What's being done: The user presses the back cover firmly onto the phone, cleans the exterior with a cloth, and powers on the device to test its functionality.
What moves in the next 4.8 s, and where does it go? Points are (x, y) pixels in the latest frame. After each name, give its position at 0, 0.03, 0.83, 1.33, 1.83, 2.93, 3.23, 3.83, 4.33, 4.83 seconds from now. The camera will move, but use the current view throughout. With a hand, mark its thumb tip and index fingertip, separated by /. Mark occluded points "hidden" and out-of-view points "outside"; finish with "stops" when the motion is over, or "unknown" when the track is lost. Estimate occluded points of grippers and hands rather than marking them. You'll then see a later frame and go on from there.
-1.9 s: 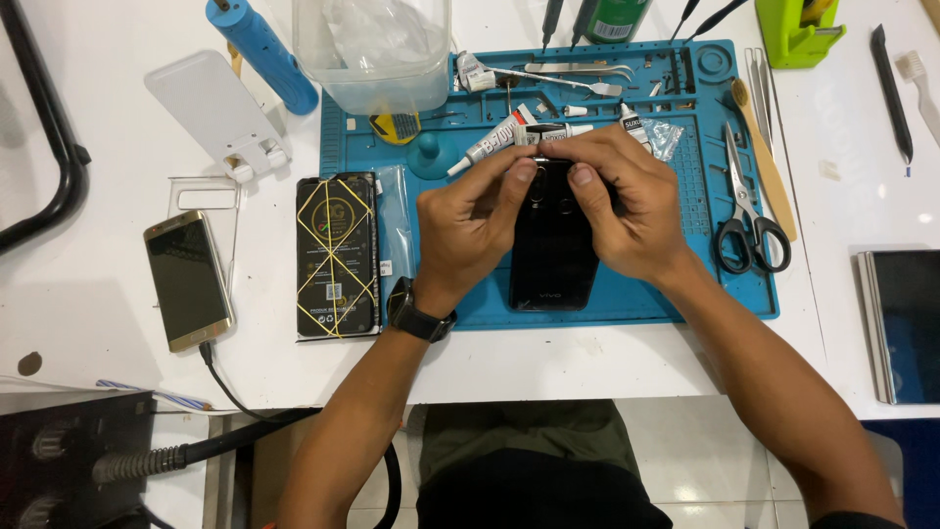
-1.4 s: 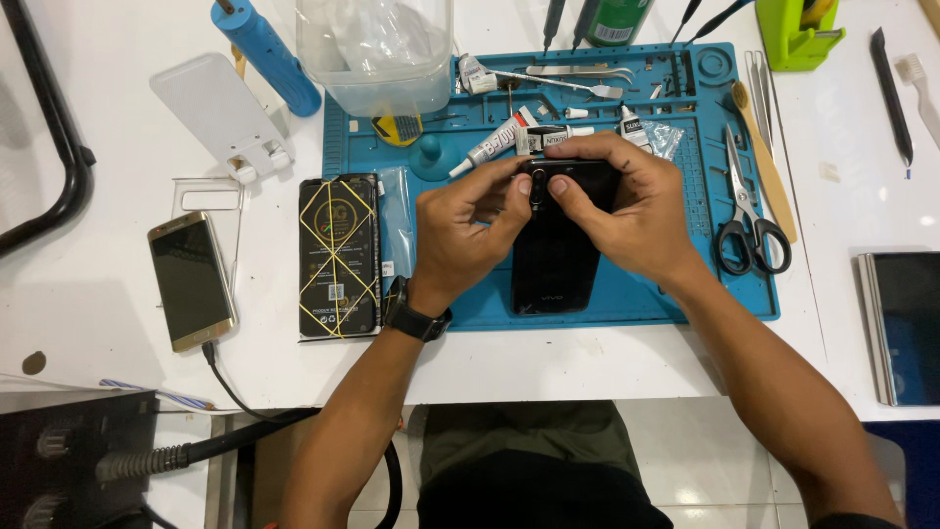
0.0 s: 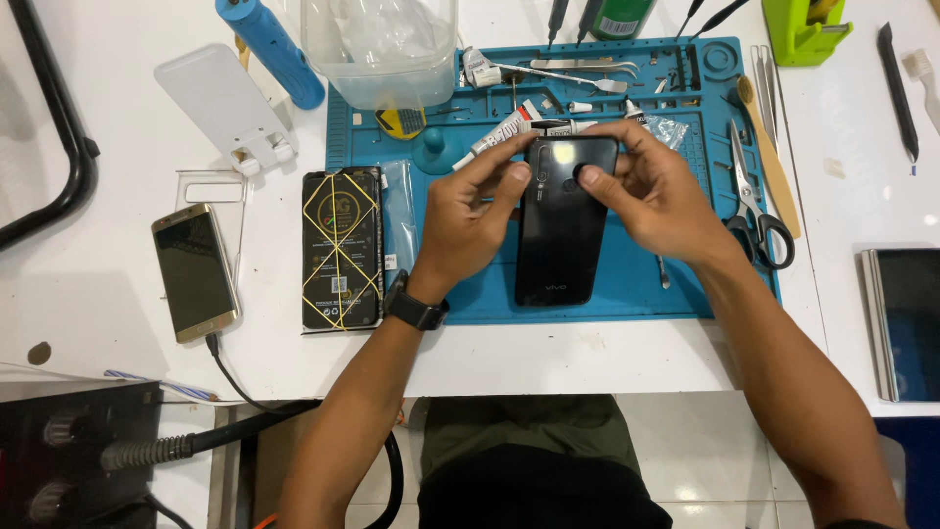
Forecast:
black Vivo smartphone: (562, 223) (565, 222) (590, 152) (580, 194) (548, 216) (549, 216) (550, 220) (557, 216) (558, 218) (563, 222)
left hand: (522, 171)/(533, 137) (523, 170)/(534, 135) (567, 245)/(575, 185) (570, 214)/(566, 169) (554, 208)/(540, 195) (554, 205)/(545, 194) (557, 199)/(545, 201) (573, 226)/(556, 203) (567, 230)/(554, 202) (563, 219)/(561, 202)
right hand: (590, 173)/(580, 137) (592, 173)/(581, 143) (631, 149)/(613, 129) (605, 171)/(617, 109) (570, 193)/(572, 162) (570, 183)/(569, 159) (574, 187)/(571, 166) (575, 192)/(590, 146) (576, 191)/(585, 148) (613, 157)/(591, 149)

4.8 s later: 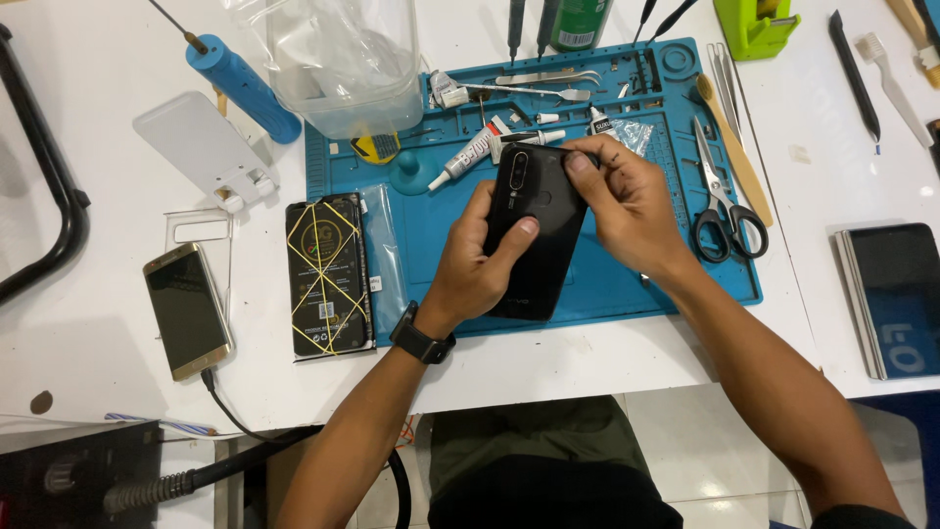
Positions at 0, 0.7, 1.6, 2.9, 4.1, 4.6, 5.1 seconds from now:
right hand: (577, 166)/(555, 160) (544, 206)/(551, 168) (549, 193)/(562, 180) (548, 212)/(562, 193) (544, 211)/(558, 194) (550, 216)/(558, 196) (557, 187)/(558, 194)

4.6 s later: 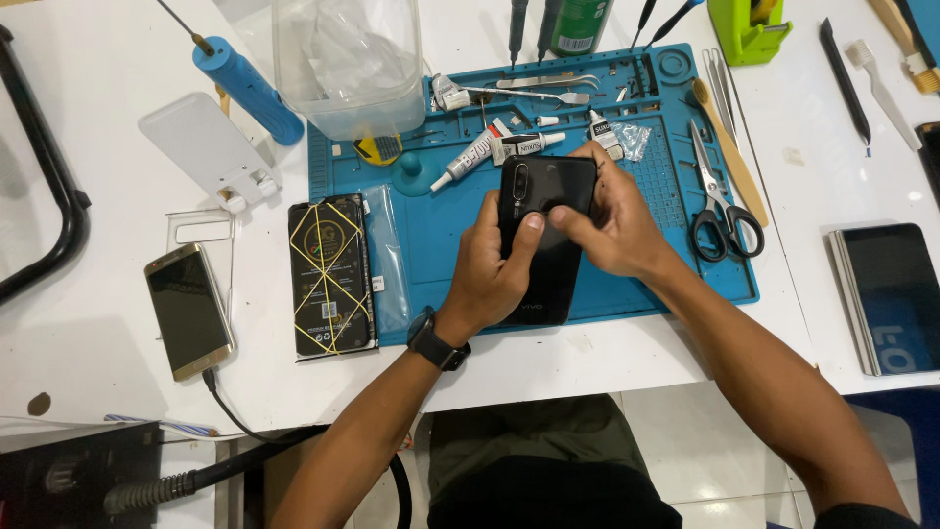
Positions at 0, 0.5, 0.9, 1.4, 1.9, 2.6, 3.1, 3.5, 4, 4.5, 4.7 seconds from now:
black Vivo smartphone: (540, 241) (541, 240) (540, 241) (539, 241) (539, 236) (536, 238) (538, 236) (536, 234) (485, 155) (499, 140) (504, 141)
left hand: (528, 232)/(533, 226) (530, 232)/(536, 225) (530, 230)/(537, 221) (531, 233)/(534, 223) (531, 225)/(534, 218) (527, 229)/(533, 217) (530, 228)/(537, 219) (527, 228)/(533, 216) (483, 178)/(464, 140) (499, 187)/(462, 129) (507, 194)/(467, 135)
right hand: (552, 216)/(561, 196) (560, 187)/(561, 195) (548, 205)/(562, 196) (544, 207)/(557, 191) (561, 199)/(578, 169) (560, 204)/(539, 204) (570, 207)/(565, 205) (564, 204)/(542, 206) (521, 234)/(526, 216) (530, 250)/(537, 162) (529, 252)/(541, 171)

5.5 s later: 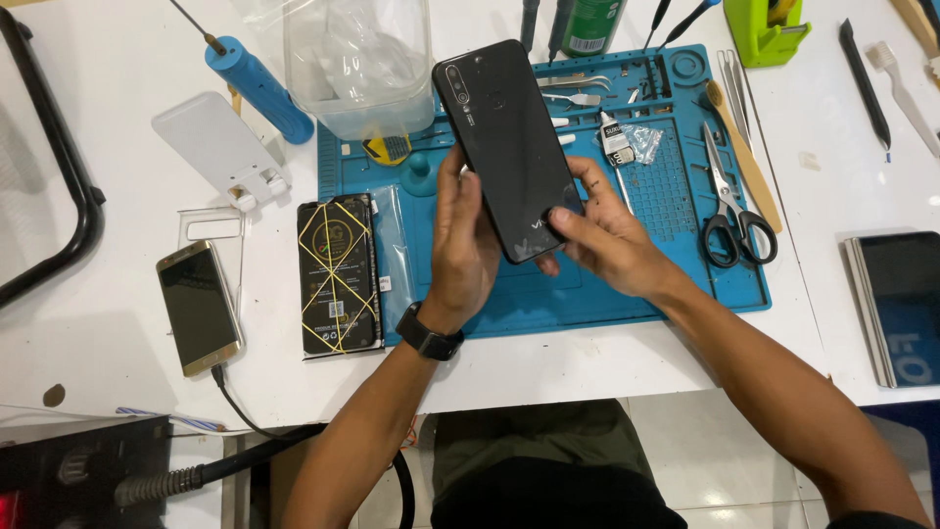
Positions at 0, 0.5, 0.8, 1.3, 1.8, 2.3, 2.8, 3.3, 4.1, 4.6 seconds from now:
black Vivo smartphone: (510, 153) (531, 186) (546, 180) (564, 170) (555, 187) (554, 190) (561, 178) (561, 181) (547, 176) (539, 167)
left hand: (467, 188)/(476, 141) (478, 199)/(544, 178) (551, 229)/(523, 153) (524, 216)/(490, 140) (508, 218)/(493, 158) (501, 213)/(493, 162) (583, 283)/(504, 148) (563, 279)/(496, 151) (546, 229)/(521, 158) (523, 207)/(505, 151)
right hand: (560, 225)/(544, 177) (525, 297)/(596, 139) (563, 208)/(572, 125) (619, 176)/(564, 179) (613, 181)/(545, 181) (612, 185)/(541, 182) (621, 172)/(559, 170) (618, 173)/(554, 177) (550, 203)/(591, 119) (603, 162)/(576, 144)

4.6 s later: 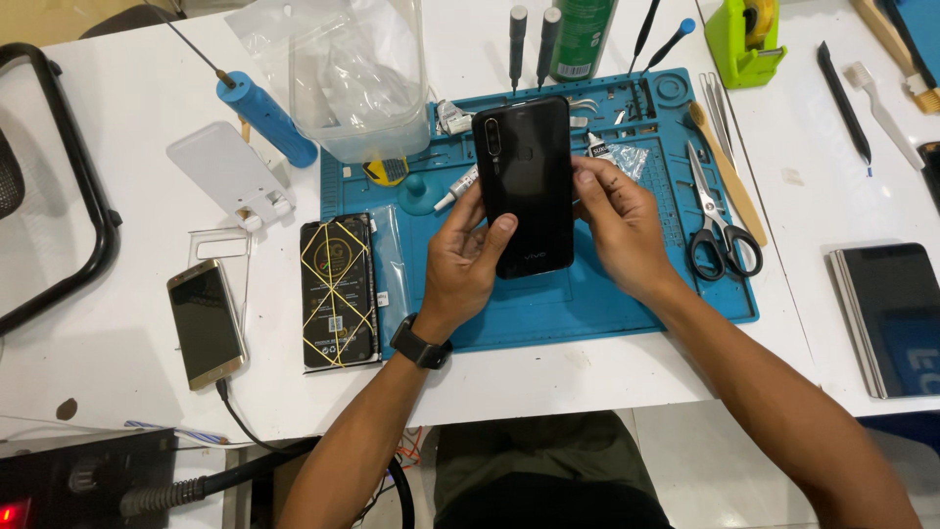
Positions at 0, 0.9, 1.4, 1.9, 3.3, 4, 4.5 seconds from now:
black Vivo smartphone: (526, 188) (527, 187) (567, 231) (566, 234) (557, 217) (520, 187) (510, 184)
clear protective film: hidden hidden hidden hidden (593, 167) (514, 226) (501, 251)
left hand: (510, 226)/(493, 173) (385, 202)/(486, 177) (526, 241)/(560, 200) (532, 246)/(560, 202) (516, 231)/(543, 194) (457, 206)/(488, 169) (453, 204)/(487, 164)
right hand: (586, 182)/(561, 165) (612, 170)/(619, 140) (619, 170)/(612, 161) (616, 167)/(603, 161) (600, 168)/(603, 167) (509, 284)/(524, 268) (484, 322)/(497, 313)

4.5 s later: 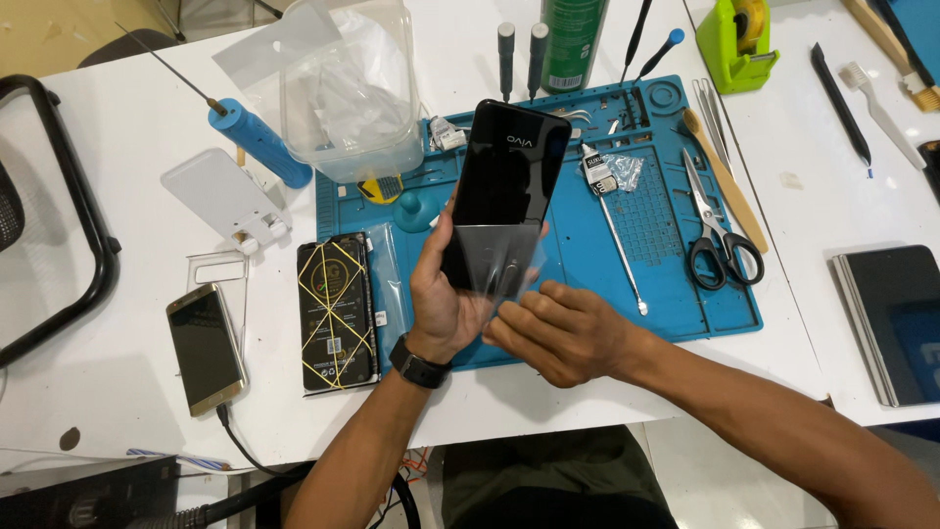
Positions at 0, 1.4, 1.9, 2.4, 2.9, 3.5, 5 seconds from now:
black Vivo smartphone: (504, 200) (529, 214) (529, 219) (545, 241) (522, 285) (530, 285) (523, 226)
clear protective film: (496, 267) (532, 208) (531, 215) (545, 238) (522, 282) (530, 285) (523, 226)
left hand: (447, 222)/(480, 181) (512, 245)/(498, 194) (493, 232)/(493, 205) (522, 251)/(525, 238) (528, 243)/(511, 264) (543, 253)/(526, 275) (483, 230)/(488, 202)
right hand: (481, 340)/(495, 331) (589, 191)/(606, 147) (578, 190)/(581, 161) (598, 183)/(572, 160) (561, 228)/(532, 201) (564, 205)/(554, 209) (540, 239)/(532, 208)

